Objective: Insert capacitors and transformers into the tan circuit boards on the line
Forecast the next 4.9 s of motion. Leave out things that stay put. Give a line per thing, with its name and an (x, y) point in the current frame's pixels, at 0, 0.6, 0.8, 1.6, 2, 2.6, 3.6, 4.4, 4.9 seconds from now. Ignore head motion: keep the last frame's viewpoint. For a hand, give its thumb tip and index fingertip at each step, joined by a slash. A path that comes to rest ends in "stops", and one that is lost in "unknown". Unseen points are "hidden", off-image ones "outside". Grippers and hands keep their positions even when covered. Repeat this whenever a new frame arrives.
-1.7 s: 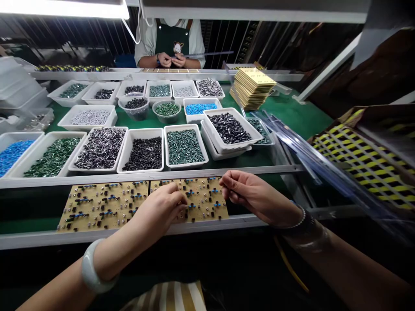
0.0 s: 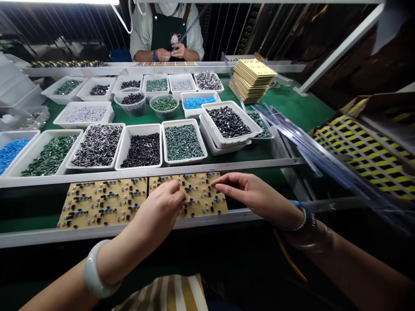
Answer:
left hand: (185, 199)/(183, 206) (185, 199)/(182, 207) (185, 197)/(184, 201) (184, 200)/(183, 202) (185, 200)/(186, 203) (184, 199)/(185, 202) (151, 149)/(165, 157) (33, 187)/(64, 174) (13, 264)/(24, 223)
right hand: (215, 187)/(210, 185) (215, 198)/(213, 198) (215, 198)/(212, 199) (214, 200)/(214, 202) (214, 198)/(211, 200) (215, 190)/(212, 189) (168, 161)/(163, 159) (176, 122)/(180, 122) (168, 113)/(179, 123)

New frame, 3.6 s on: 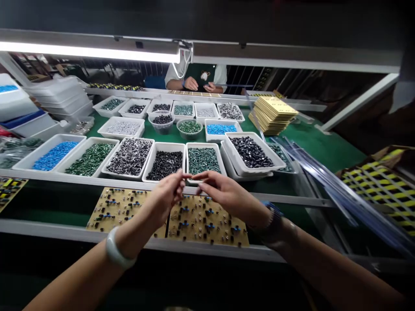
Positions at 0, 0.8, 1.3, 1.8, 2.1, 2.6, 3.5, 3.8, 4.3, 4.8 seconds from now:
white tray of dark green capacitors: (204, 161) (208, 164) (198, 168) outside outside (61, 306) stops
left hand: (182, 169)/(191, 177) (88, 188)/(106, 179) (74, 255)/(91, 220) unknown
right hand: (197, 184)/(190, 180) (199, 145)/(203, 145) (204, 142)/(210, 150) (129, 303)/(145, 303) (130, 286)/(149, 294) (109, 277)/(110, 275) (117, 229)/(120, 229) (115, 227)/(119, 228) (116, 229)/(121, 230) (112, 231)/(119, 233)

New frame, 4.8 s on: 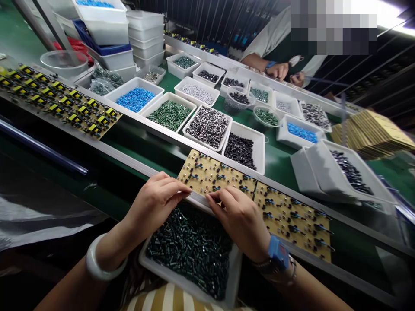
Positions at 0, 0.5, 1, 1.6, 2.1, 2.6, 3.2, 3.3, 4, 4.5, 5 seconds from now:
left hand: (186, 193)/(192, 190) (180, 182)/(183, 182) (181, 183)/(185, 182) (199, 239)/(192, 241) (199, 239)/(195, 241) (199, 236)/(202, 237) (184, 185)/(190, 178) (184, 182)/(189, 173) (189, 170)/(193, 168) (188, 169)/(195, 169) (200, 242)/(195, 244)
right hand: (209, 197)/(213, 201) (191, 243)/(197, 244) (198, 235)/(201, 235) (224, 184)/(214, 177) (221, 183)/(218, 181) (220, 184)/(216, 183) (204, 212)/(202, 206) (190, 241)/(197, 234) (191, 238)/(186, 233) (211, 216)/(197, 213) (225, 174)/(223, 171)

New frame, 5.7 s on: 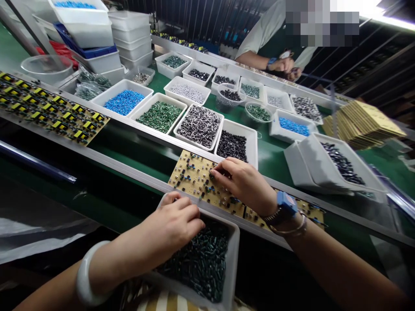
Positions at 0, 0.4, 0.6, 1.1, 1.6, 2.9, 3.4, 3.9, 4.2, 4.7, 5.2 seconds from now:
left hand: (195, 228)/(199, 229) (184, 182)/(189, 171) (183, 175)/(186, 167) (184, 159)/(182, 160) (182, 158)/(182, 161) (264, 286)/(261, 291) (261, 232)/(266, 233) (237, 198)/(239, 190) (234, 184)/(232, 184) (235, 180)/(230, 182) (253, 204)/(250, 201)
right hand: (213, 172)/(216, 175) (197, 201)/(205, 198) (179, 253)/(191, 242) (188, 249)/(193, 250) (188, 248)/(190, 247) (273, 198)/(269, 197) (266, 195)/(268, 199) (261, 211)/(259, 208) (226, 279)/(237, 274) (236, 270)/(232, 261) (280, 221)/(270, 213)

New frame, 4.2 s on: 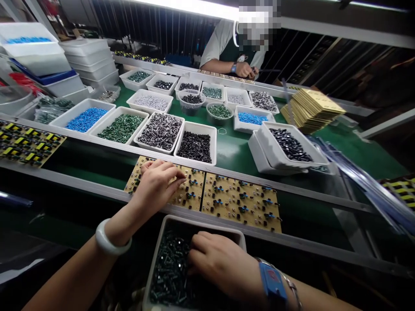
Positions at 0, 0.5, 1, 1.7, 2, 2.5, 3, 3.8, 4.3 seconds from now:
left hand: (184, 179)/(183, 180) (185, 175)/(183, 178) (197, 194)/(198, 191) (202, 261)/(201, 265) (195, 261)/(207, 263) (181, 202)/(190, 196) (182, 189)/(187, 190) (183, 196)/(198, 191) (201, 265)/(195, 271)
right hand: (187, 273)/(197, 266) (189, 261)/(189, 253) (222, 205)/(215, 200) (217, 201)/(213, 200) (218, 203)/(212, 199) (196, 265)/(204, 263) (196, 258)/(191, 256) (211, 241)/(200, 235) (219, 215)/(214, 214)

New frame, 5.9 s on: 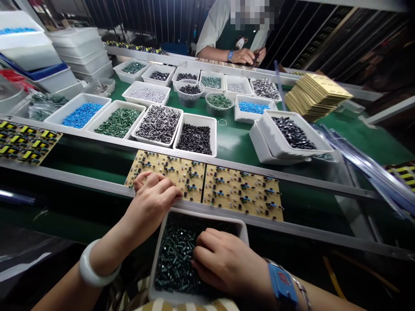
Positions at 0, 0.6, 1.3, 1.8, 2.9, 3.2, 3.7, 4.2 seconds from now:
left hand: (178, 195)/(181, 196) (176, 197)/(183, 196) (238, 266)/(237, 272) (268, 241)/(264, 241) (237, 209)/(241, 212) (238, 213)/(243, 213) (242, 263)/(240, 269) (252, 266)/(251, 271)
right hand: (194, 258)/(202, 260) (203, 259)/(195, 253) (279, 221)/(273, 218) (281, 223)/(276, 221) (246, 262)/(238, 256) (268, 251)/(252, 232) (283, 207)/(276, 201) (276, 205)/(275, 206)

